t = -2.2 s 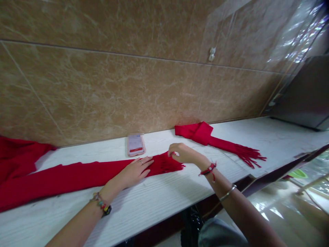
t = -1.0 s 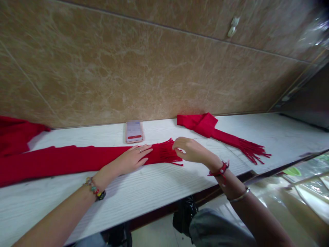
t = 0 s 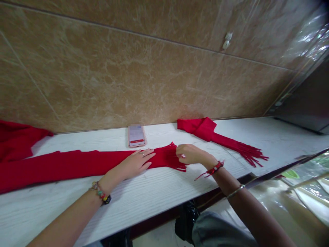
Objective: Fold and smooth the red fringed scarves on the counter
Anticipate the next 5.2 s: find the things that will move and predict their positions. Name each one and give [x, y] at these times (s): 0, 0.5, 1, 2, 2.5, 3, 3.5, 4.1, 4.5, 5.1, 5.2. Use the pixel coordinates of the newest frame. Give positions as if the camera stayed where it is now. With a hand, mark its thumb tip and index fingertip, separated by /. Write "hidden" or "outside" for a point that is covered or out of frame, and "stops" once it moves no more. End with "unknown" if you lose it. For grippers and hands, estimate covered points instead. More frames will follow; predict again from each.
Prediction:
long red fringed scarf: [101, 163] [101, 163] [103, 162] [103, 163] [105, 163] [105, 163] [103, 163] [96, 163] [101, 163] [115, 167] [115, 164]
left hand: [151, 163]/[156, 155] [151, 163]/[156, 155] [151, 163]/[156, 155] [151, 163]/[156, 155] [152, 162]/[156, 154] [151, 162]/[155, 154] [151, 163]/[154, 152] [146, 168]/[148, 153] [149, 170]/[150, 154] [126, 161]/[128, 146] [104, 160]/[106, 144]
right hand: [182, 157]/[181, 160] [178, 165]/[178, 170] [169, 150]/[164, 151] [188, 151]/[187, 154] [181, 167]/[179, 171] [169, 169]/[164, 149] [157, 169]/[157, 149] [168, 165]/[166, 148] [184, 162]/[181, 148] [148, 172]/[147, 147] [139, 174]/[140, 151]

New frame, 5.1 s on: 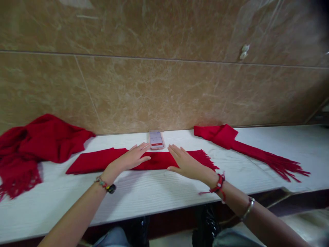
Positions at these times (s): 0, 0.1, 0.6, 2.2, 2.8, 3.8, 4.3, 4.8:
long red fringed scarf: [141, 163] [141, 160] [141, 160] [131, 159] [133, 161] [136, 164] [133, 164] [133, 164]
left hand: [149, 159]/[151, 147] [133, 156]/[134, 144] [91, 167]/[86, 151] [41, 165]/[44, 160] [3, 171]/outside [127, 157]/[129, 157] [106, 157]/[110, 157] unknown
right hand: [168, 169]/[167, 148] [161, 171]/[161, 152] [164, 173]/[163, 156] [173, 168]/[172, 154] [179, 167]/[176, 154] [193, 166]/[187, 152] unknown

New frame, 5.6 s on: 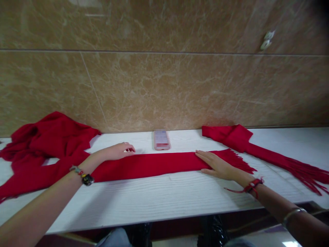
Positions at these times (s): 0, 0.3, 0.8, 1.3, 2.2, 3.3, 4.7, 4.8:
long red fringed scarf: [138, 166] [138, 166] [137, 161] [138, 163] [137, 160] [136, 159] [137, 159] [139, 159]
left hand: [131, 155]/[133, 154] [133, 161]/[132, 161] [133, 153]/[129, 156] [148, 158]/[151, 151] [150, 162]/[156, 160] [140, 162]/[157, 159] [170, 158]/[172, 153] [176, 162]/[177, 152]
right hand: [201, 170]/[195, 154] [200, 163]/[195, 152] [200, 161]/[195, 153] [184, 164]/[179, 154] [193, 168]/[183, 164] [199, 166]/[189, 162] [186, 166]/[182, 152] [181, 167]/[180, 152]

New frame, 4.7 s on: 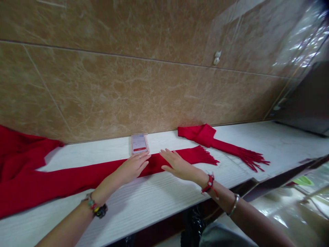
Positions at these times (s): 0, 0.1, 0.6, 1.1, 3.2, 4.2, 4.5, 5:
long red fringed scarf: [111, 171] [113, 171] [114, 172] [114, 171] [117, 171] [118, 170] [115, 171] [111, 172]
left hand: [147, 164]/[150, 158] [154, 167]/[155, 157] [152, 172]/[153, 162] [154, 172]/[155, 162] [171, 163]/[171, 154] [171, 163]/[171, 154] [172, 165]/[170, 154] [157, 174]/[156, 161]
right hand: [163, 170]/[159, 156] [158, 171]/[157, 156] [197, 159]/[193, 155] [176, 167]/[171, 156] [200, 144]/[200, 144] [182, 163]/[178, 152] [190, 158]/[187, 149] [182, 164]/[177, 155]

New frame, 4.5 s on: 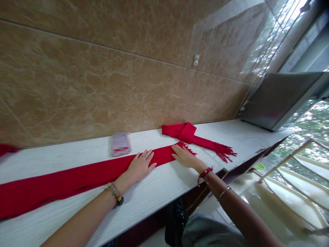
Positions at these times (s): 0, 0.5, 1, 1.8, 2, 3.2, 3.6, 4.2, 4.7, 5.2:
long red fringed scarf: [90, 176] [84, 179] [74, 183] [79, 181] [79, 181] [80, 181] [82, 181] [80, 182] [81, 183] [78, 184]
left hand: [155, 164]/[154, 154] [139, 175]/[139, 161] [113, 179]/[114, 166] [103, 183]/[113, 177] [100, 184]/[112, 178] [102, 179]/[110, 175] [102, 179]/[110, 174] [101, 180]/[103, 178] [102, 182]/[106, 181] [105, 187]/[105, 189]
right hand: [172, 155]/[170, 147] [165, 162]/[161, 154] [129, 178]/[125, 165] [131, 175]/[126, 173] [132, 176]/[128, 174] [132, 174]/[130, 174] [127, 176]/[129, 175] [136, 170]/[136, 171] [135, 172]/[135, 172] [135, 177]/[134, 175]

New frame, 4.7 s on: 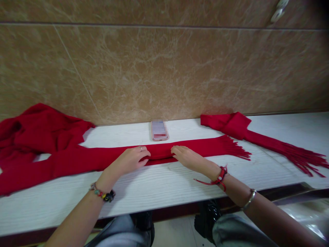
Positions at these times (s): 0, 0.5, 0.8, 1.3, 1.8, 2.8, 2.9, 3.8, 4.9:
long red fringed scarf: [133, 155] [131, 156] [131, 156] [131, 155] [132, 155] [135, 158] [135, 157] [126, 159] [124, 162]
left hand: [147, 158]/[150, 158] [149, 162]/[149, 164] [154, 161]/[157, 151] [151, 159]/[153, 148] [150, 159]/[151, 147] [132, 163]/[132, 150] [136, 165]/[137, 150] [88, 166]/[93, 153] outside/[7, 172]
right hand: [173, 156]/[173, 156] [174, 160]/[172, 159] [167, 171]/[162, 155] [163, 164]/[162, 147] [218, 152]/[214, 146] [166, 162]/[163, 149] [165, 163]/[163, 149] [149, 167]/[148, 152] [159, 168]/[156, 154]

